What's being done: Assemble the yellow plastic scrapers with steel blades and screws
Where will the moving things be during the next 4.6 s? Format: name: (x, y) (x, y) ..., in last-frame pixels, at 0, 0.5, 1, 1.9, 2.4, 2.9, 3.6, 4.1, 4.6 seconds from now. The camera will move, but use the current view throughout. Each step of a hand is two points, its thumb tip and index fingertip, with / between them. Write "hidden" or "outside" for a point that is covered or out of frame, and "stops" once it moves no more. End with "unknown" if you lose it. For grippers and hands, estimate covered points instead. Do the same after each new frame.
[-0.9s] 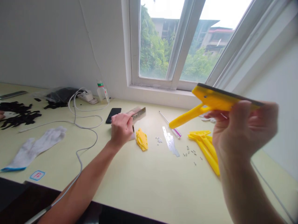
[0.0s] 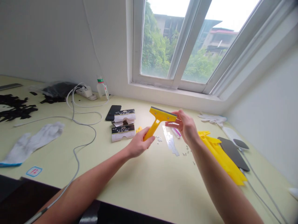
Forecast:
yellow plastic scraper: (156, 124) (165, 142) (166, 164) (164, 165) (165, 165) (162, 165) (161, 165) (159, 162) (160, 163)
purple-handled screwdriver: (174, 129) (174, 118) (204, 130) (187, 131) (192, 139) (189, 139) (185, 140) (185, 137) (182, 136)
steel scraper blade: (163, 111) (180, 137) (179, 168) (178, 168) (176, 168) (170, 168) (169, 169) (167, 167) (167, 167)
left hand: (156, 138)/(156, 135) (158, 150)/(160, 144) (151, 168)/(169, 165) (152, 170)/(167, 164) (155, 169)/(165, 167) (153, 167)/(157, 168) (154, 166)/(157, 169) (152, 163)/(158, 165) (152, 163)/(159, 166)
right hand: (176, 112)/(170, 115) (179, 121)/(180, 120) (218, 103)/(211, 107) (186, 111)/(188, 113) (197, 129)/(195, 124) unknown

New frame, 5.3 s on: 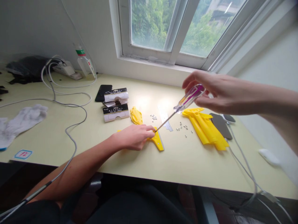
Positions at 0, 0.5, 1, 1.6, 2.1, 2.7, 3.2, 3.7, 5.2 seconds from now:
purple-handled screwdriver: (179, 109) (180, 111) (189, 111) (190, 119) (189, 117) (186, 121) (181, 117) (182, 117) (184, 118)
right hand: (188, 99)/(182, 90) (186, 101)/(186, 96) (200, 98)/(199, 95) (195, 104)/(198, 101) (193, 99)/(198, 95) (189, 107)/(193, 100) (188, 105)/(191, 104) (188, 111)/(188, 106) (194, 110)/(187, 99)

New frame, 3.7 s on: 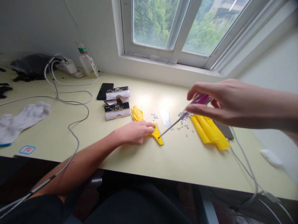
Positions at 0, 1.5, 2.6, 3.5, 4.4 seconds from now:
yellow plastic scraper: (154, 134) (154, 134) (153, 135) (154, 133) (157, 128)
purple-handled screwdriver: (184, 116) (186, 117) (179, 121) (178, 102) (172, 102)
left hand: (147, 135)/(153, 137) (147, 134)/(154, 136) (146, 134)/(153, 137) (146, 135)/(154, 136) (148, 130)/(154, 130)
right hand: (190, 110)/(190, 105) (196, 108)/(189, 98) (187, 112)/(179, 100) (182, 107)/(177, 104) (170, 145)/(163, 115)

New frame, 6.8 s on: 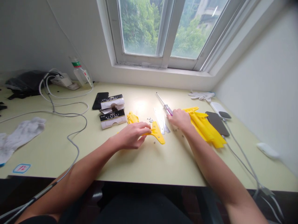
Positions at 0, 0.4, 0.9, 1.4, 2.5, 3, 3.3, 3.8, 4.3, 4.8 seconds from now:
purple-handled screwdriver: (165, 106) (173, 93) (181, 100) (177, 102) (168, 105) (172, 103) (172, 104) (163, 111) (163, 111) (165, 107)
right hand: (168, 115)/(173, 115) (179, 92)/(182, 92) (203, 72)/(193, 77) (195, 75)/(187, 80) (176, 85)/(179, 81) (186, 82)/(183, 76) (185, 82)/(184, 78) (173, 94)/(170, 85) (166, 95)/(167, 84) (168, 99)/(168, 80)

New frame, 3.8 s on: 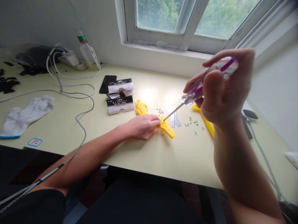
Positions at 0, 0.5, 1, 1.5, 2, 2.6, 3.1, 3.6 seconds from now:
yellow plastic scraper: (162, 126) (163, 128) (163, 126) (164, 127) (164, 127) (164, 126) (163, 127) (158, 130)
purple-handled screwdriver: (187, 100) (187, 99) (192, 95) (195, 94) (197, 94) (216, 85) (227, 79) (234, 81)
left hand: (154, 129)/(158, 129) (155, 129)/(159, 130) (156, 128)/(160, 129) (156, 129)/(160, 129) (156, 129)/(161, 129) (158, 127)/(161, 129) (156, 129)/(160, 130) (153, 133)/(151, 135)
right hand: (213, 74)/(206, 61) (199, 77)/(202, 60) (199, 84)/(210, 50) (223, 66)/(218, 51) (221, 66)/(220, 49) (267, 48)/(289, 7) (272, 43)/(277, 26) (289, 36)/(290, 28)

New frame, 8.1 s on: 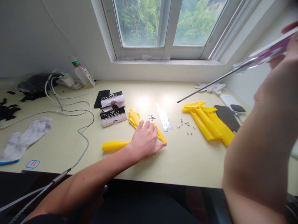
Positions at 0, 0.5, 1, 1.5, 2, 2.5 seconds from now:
yellow plastic scraper: (127, 145) (127, 145) (127, 145) (127, 145) (142, 139) (137, 120)
purple-handled screwdriver: hidden hidden (229, 70) (180, 85) (167, 99) (160, 98)
yellow plastic clamp plate: (161, 136) (164, 139) (144, 119) (135, 116) (135, 116) hidden
left hand: (166, 143)/(156, 130) (162, 141)/(158, 139) (139, 118)/(144, 120) (136, 131)/(140, 129) (141, 143)/(146, 136) (141, 125)/(140, 119)

